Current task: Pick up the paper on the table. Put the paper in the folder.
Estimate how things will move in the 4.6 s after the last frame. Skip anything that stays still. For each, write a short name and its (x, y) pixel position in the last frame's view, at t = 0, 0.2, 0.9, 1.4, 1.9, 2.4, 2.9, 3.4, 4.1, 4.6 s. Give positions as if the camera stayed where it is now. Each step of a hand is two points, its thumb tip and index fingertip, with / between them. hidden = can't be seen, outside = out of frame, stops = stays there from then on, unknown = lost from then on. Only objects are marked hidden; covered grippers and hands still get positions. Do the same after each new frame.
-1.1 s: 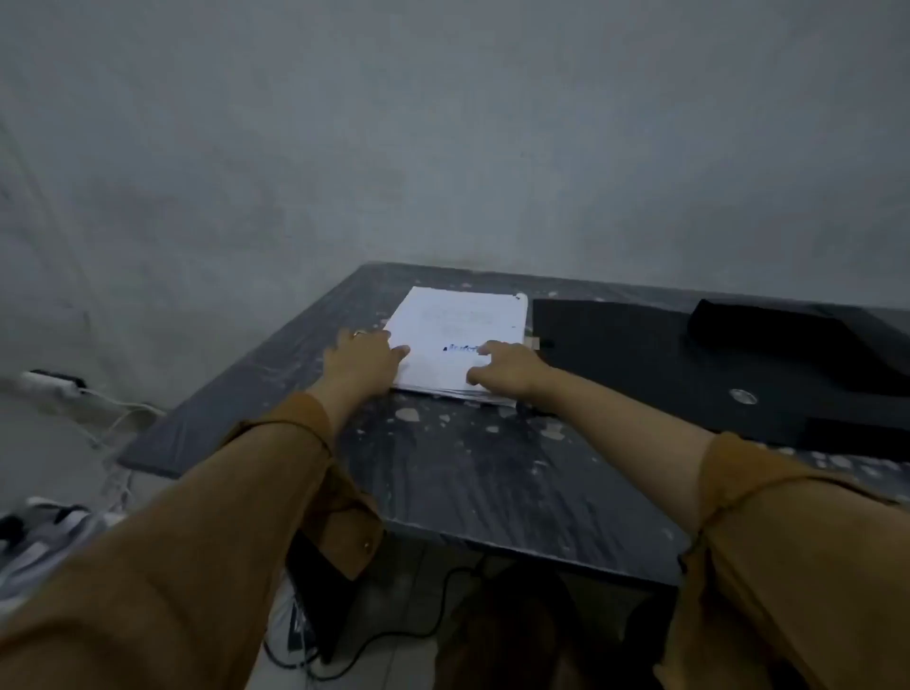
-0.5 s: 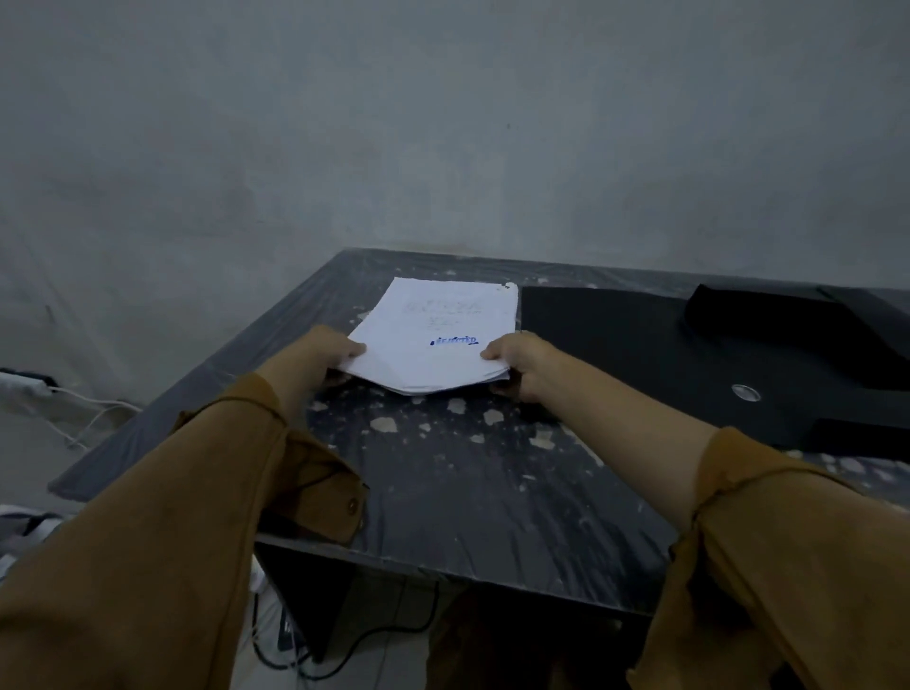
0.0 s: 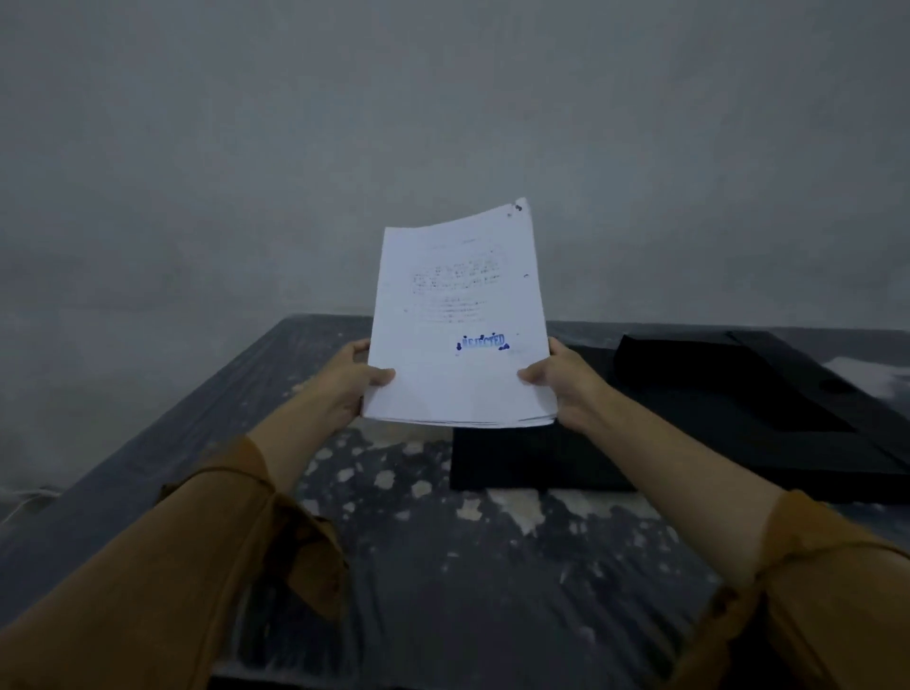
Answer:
stack of white paper with blue stamp: (458, 316) (542, 267) (614, 308) (616, 276) (607, 284) (588, 285) (582, 373) (619, 398) (660, 420) (589, 412)
black box folder: (668, 405) (668, 405) (668, 405) (668, 405) (668, 405) (668, 405) (668, 405) (668, 405) (721, 405) (670, 409)
left hand: (393, 376)/(375, 350) (455, 359)/(430, 324) (494, 197)/(486, 199) (499, 149)/(496, 163) (496, 145)/(496, 167) (507, 362)/(493, 350) (510, 389)/(494, 382) (533, 407)/(515, 398) (552, 415)/(535, 404) (499, 407)/(479, 397)
right hand: (522, 381)/(515, 346) (582, 360)/(581, 321) (647, 231)/(648, 235) (647, 174)/(659, 189) (670, 139)/(672, 182) (604, 358)/(610, 334) (609, 397)/(610, 391) (654, 432)/(646, 397) (727, 488)/(701, 421) (655, 486)/(638, 423)

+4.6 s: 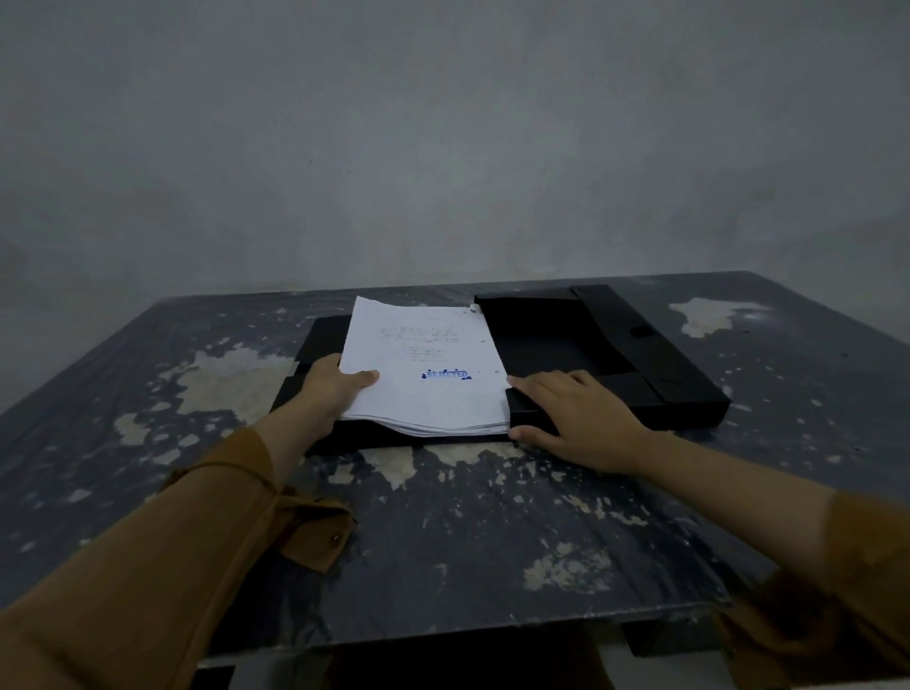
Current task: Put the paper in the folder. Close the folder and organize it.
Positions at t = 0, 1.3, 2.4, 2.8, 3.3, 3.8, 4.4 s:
stack of white paper with blue stamp: (424, 361) (524, 348) (523, 344) (473, 356) (473, 356) (473, 356) hidden
black box folder: (540, 356) (550, 398) (451, 382) (421, 371) (411, 359) (440, 395) (545, 334)
left hand: (378, 370)/(362, 362) (475, 366)/(448, 341) (469, 371)/(460, 361) (382, 376)/(363, 356) (267, 416)/(246, 403) (267, 243)/(222, 226) (505, 343)/(508, 339)
right hand: (511, 426)/(507, 371) (622, 367)/(650, 343) (557, 377)/(587, 351) (440, 403)/(429, 363) (352, 425)/(321, 436) (372, 331)/(372, 344) (569, 369)/(562, 360)

